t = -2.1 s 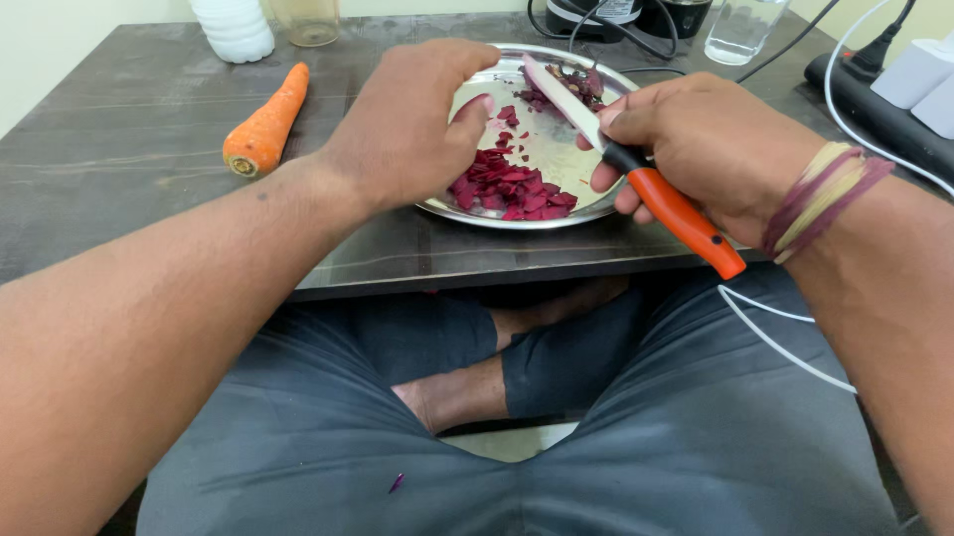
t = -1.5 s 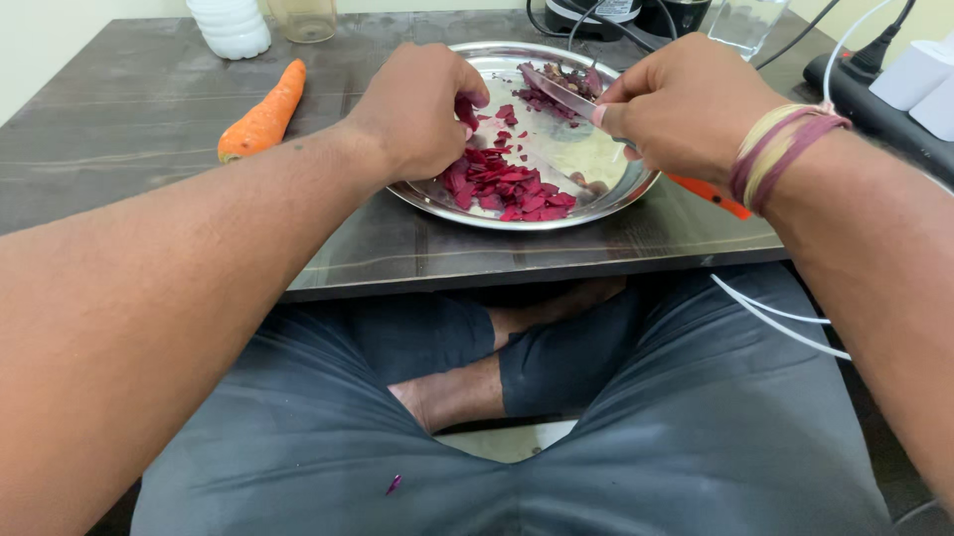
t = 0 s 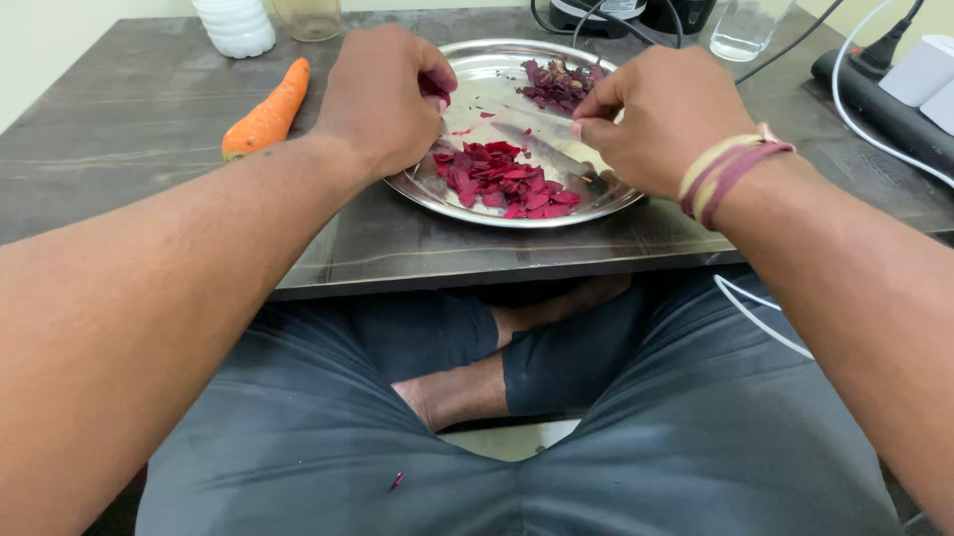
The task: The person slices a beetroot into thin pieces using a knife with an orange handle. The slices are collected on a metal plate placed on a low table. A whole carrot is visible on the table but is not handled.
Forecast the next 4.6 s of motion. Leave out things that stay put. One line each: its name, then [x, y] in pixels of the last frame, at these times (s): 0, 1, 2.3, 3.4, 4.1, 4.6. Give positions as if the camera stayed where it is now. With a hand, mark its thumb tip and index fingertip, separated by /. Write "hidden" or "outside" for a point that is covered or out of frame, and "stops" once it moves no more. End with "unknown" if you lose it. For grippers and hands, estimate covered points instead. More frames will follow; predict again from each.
orange-handled knife: [581, 132] [616, 130] [575, 142] [579, 160] [580, 166] [586, 171]
beetroot chunk: [434, 92] [447, 101] [459, 106] [465, 107] stops
left hand: [437, 97]/[446, 86] [444, 101]/[460, 88] [468, 111]/[470, 93] [473, 113]/[474, 97] [472, 114]/[471, 103] [460, 115]/[474, 103]
right hand: [581, 127]/[586, 118] [588, 90]/[587, 102] [536, 107]/[531, 111] [531, 136]/[512, 119] [529, 148]/[516, 139] [536, 152]/[530, 144]

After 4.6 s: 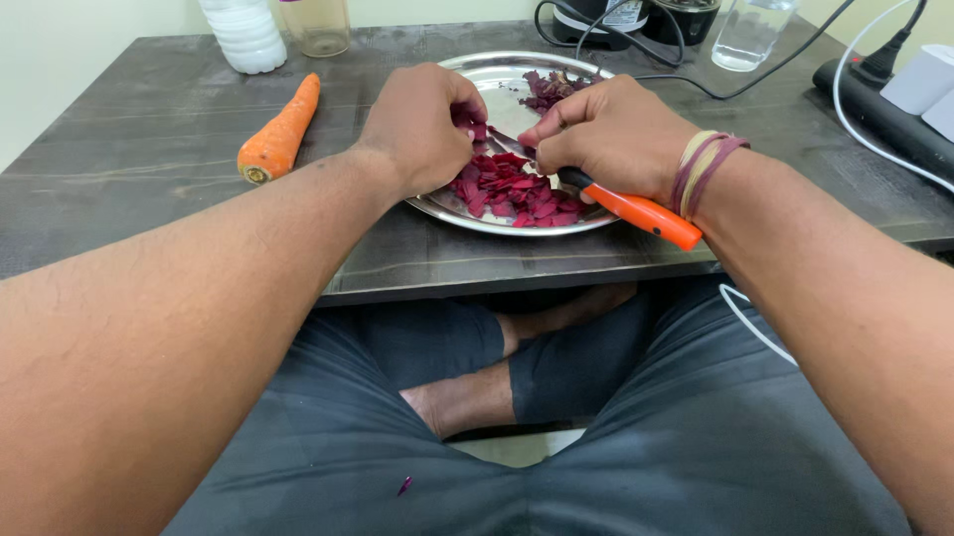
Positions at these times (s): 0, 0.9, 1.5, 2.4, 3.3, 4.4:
right hand: [539, 167]/[532, 159] [537, 156]/[521, 136] [534, 162]/[518, 149] [538, 153]/[525, 139] [536, 167]/[523, 151] [533, 161]/[515, 143]

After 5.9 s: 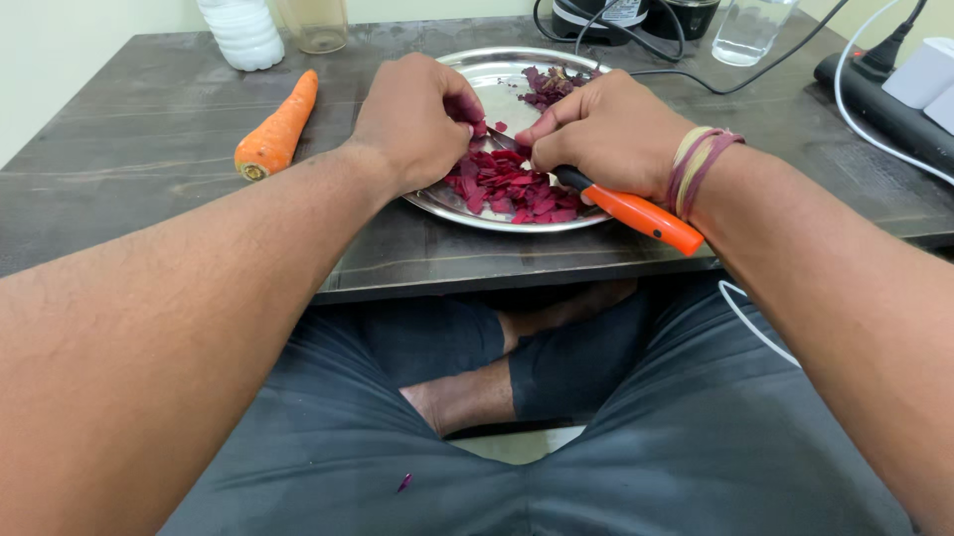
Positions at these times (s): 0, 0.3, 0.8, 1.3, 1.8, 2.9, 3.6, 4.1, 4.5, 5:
left hand: [463, 126]/[475, 122] [462, 124]/[470, 118] [477, 131]/[480, 120] stops
right hand: [536, 165]/[526, 155] [542, 156]/[536, 153] [528, 151]/[515, 137] [528, 153]/[513, 142] [538, 155]/[528, 143] [535, 165]/[521, 148] [533, 151]/[519, 133] [531, 154]/[518, 139] stops

